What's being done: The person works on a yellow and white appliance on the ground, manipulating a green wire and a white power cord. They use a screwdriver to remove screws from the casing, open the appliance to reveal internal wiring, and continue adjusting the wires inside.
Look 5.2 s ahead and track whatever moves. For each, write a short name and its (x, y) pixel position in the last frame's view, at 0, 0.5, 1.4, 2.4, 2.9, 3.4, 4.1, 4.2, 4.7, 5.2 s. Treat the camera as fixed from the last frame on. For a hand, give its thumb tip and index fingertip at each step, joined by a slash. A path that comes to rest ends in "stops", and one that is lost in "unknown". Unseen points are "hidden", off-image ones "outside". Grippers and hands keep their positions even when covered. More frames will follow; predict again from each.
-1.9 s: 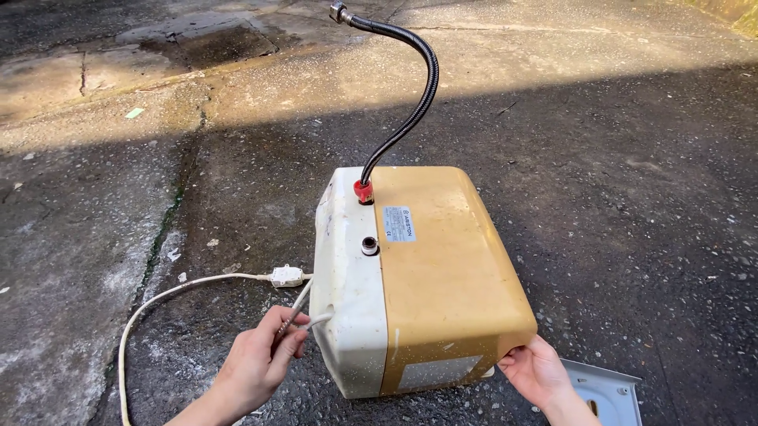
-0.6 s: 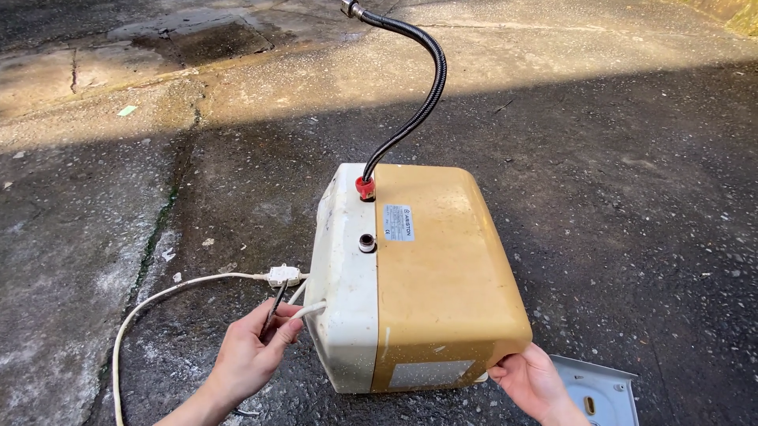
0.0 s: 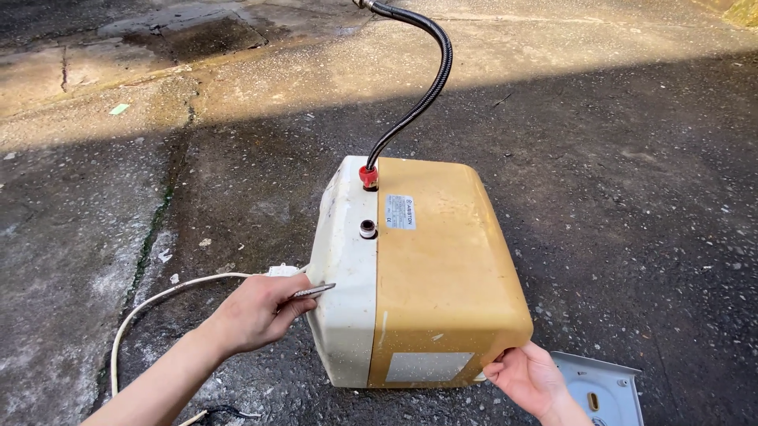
yellow and white water heater: (417, 272) (414, 276) (411, 274) (321, 271) (277, 242) (278, 240) (285, 240) stops
metal screwdriver: (308, 292) (284, 305) (280, 299) (183, 199) (144, 274) stops
white power cord: (187, 284) (188, 284) (187, 283) (102, 350) stops
left hand: (313, 305)/(304, 306) (301, 316)/(306, 299) (300, 312)/(307, 297) (192, 193)/(206, 212) (160, 269)/(167, 287) (164, 270)/(169, 293) (160, 281)/(167, 295) (160, 281)/(167, 296) (164, 279)/(170, 299) (165, 275)/(169, 297)
right hand: (509, 334)/(501, 327) (499, 358)/(502, 341) (492, 352)/(519, 292) (302, 346)/(241, 266) (207, 255)/(190, 196) (346, 225)/(344, 205) (225, 253)/(221, 256) (226, 253)/(221, 254) (230, 262)/(225, 255) (247, 260)/(252, 259)

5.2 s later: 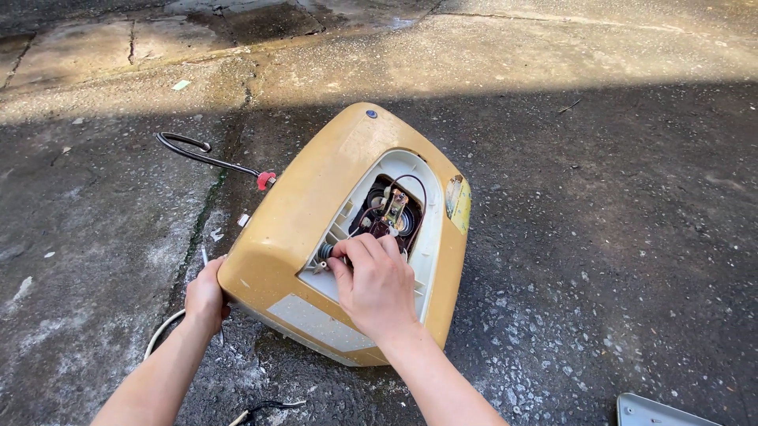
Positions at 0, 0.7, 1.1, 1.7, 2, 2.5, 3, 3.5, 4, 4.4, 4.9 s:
yellow and white water heater: (347, 234) (348, 237) (347, 234) (360, 242) (377, 243) (481, 248) (551, 242) (547, 238) (535, 236) stops
metal screwdriver: (207, 260) (211, 265) (208, 264) (222, 271) (235, 280) (383, 308) (433, 259) (402, 237) (432, 227) (424, 239) (437, 241)
white power cord: (161, 328) (161, 328) (161, 328) (161, 328) (161, 328) (161, 328) (249, 288) (259, 289) (268, 287) (267, 283) (274, 292)
green wire: hidden (346, 257) (359, 263) (381, 273) (419, 267) (603, 284) hidden hidden hidden (641, 303) (649, 309)
left hand: (228, 260)/(227, 281) (227, 261)/(227, 284) (228, 262)/(229, 284) (223, 271)/(236, 289) (242, 272)/(249, 292) (404, 336)/(388, 305) (440, 268)/(434, 252) (428, 248)/(426, 250) (445, 247)/(442, 248) (438, 257)/(431, 252) (455, 256)/(443, 253)
right hand: (334, 259)/(339, 258) (373, 262)/(379, 273) (346, 255)/(354, 246) (393, 281)/(403, 299) (436, 266)/(451, 290) (609, 269)/(611, 284) (645, 291)/(637, 292) (600, 300)/(612, 294) (613, 300)/(609, 296) (665, 309)/(643, 305) (700, 311)/(676, 309)

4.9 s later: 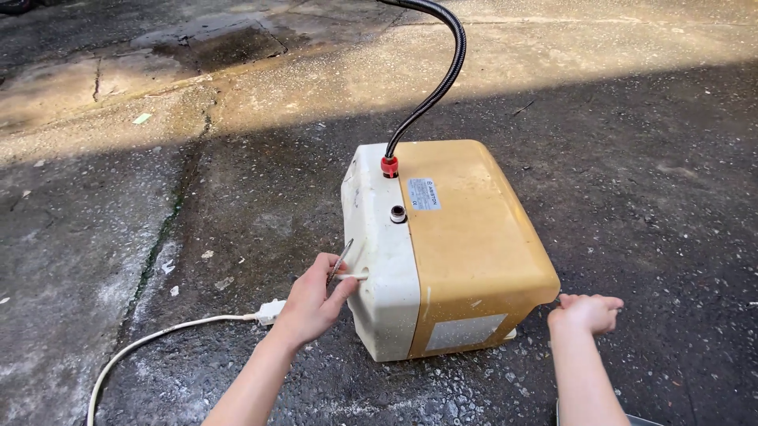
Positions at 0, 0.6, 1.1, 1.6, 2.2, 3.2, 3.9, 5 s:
yellow and white water heater: (444, 248) (444, 248) (444, 248) (447, 250) (421, 264) (412, 312) stops
metal screwdriver: (339, 262) (345, 267) (318, 257) (352, 277) (316, 247) (294, 296) (318, 313) (389, 335)
white power cord: (184, 324) (185, 355) (192, 347) (201, 370) (201, 370) outside (95, 415) (114, 409)
green wire: (568, 308) (579, 315) (569, 309) (566, 349) (566, 349) (567, 333) (515, 278) (560, 333)
left hand: (354, 276)/(348, 272) (368, 286)/(361, 285) (352, 273)/(351, 273) (377, 288)/(370, 277) (358, 280)/(325, 237) (312, 306)/(305, 275) (317, 344)/(317, 343) (371, 354)/(371, 351)
right hand: (619, 305)/(597, 305) (615, 303)/(606, 309) (583, 319)/(602, 351) (545, 316)/(552, 282) (480, 351)/(492, 331) (382, 358)/(400, 354) (383, 362)/(374, 330) (407, 348)/(414, 345)

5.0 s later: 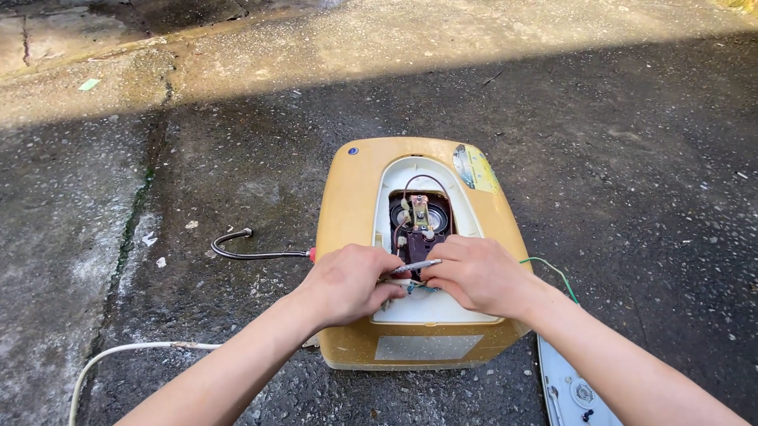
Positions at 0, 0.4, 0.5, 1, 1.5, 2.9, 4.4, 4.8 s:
metal screwdriver: (411, 267) (411, 260) (410, 260) (407, 291) (405, 298) (426, 305) (418, 283) (371, 217)
white power cord: (166, 344) (165, 343) (160, 344) (176, 346) (165, 355) (193, 336) stops
green wire: (547, 264) (463, 272) (419, 281) (468, 267) (463, 239) (455, 233) (452, 227) (452, 227)
small black cable clamp: (587, 415) (587, 415) (587, 415) (587, 415) (587, 415) (587, 415) (606, 374) (479, 256)
left hand: (397, 285)/(395, 283) (391, 285)/(385, 279) (391, 286)/(384, 280) (403, 299)/(395, 301) (399, 301)/(394, 302) (416, 301)/(426, 298) (403, 282)/(423, 269) (393, 238)/(398, 239)
right hand: (426, 280)/(430, 278) (436, 300)/(436, 265) (436, 286)/(434, 269) (499, 265)/(499, 261) (477, 236)/(471, 242) (457, 201)/(427, 195) (599, 368)/(599, 370) (474, 257)/(477, 250)

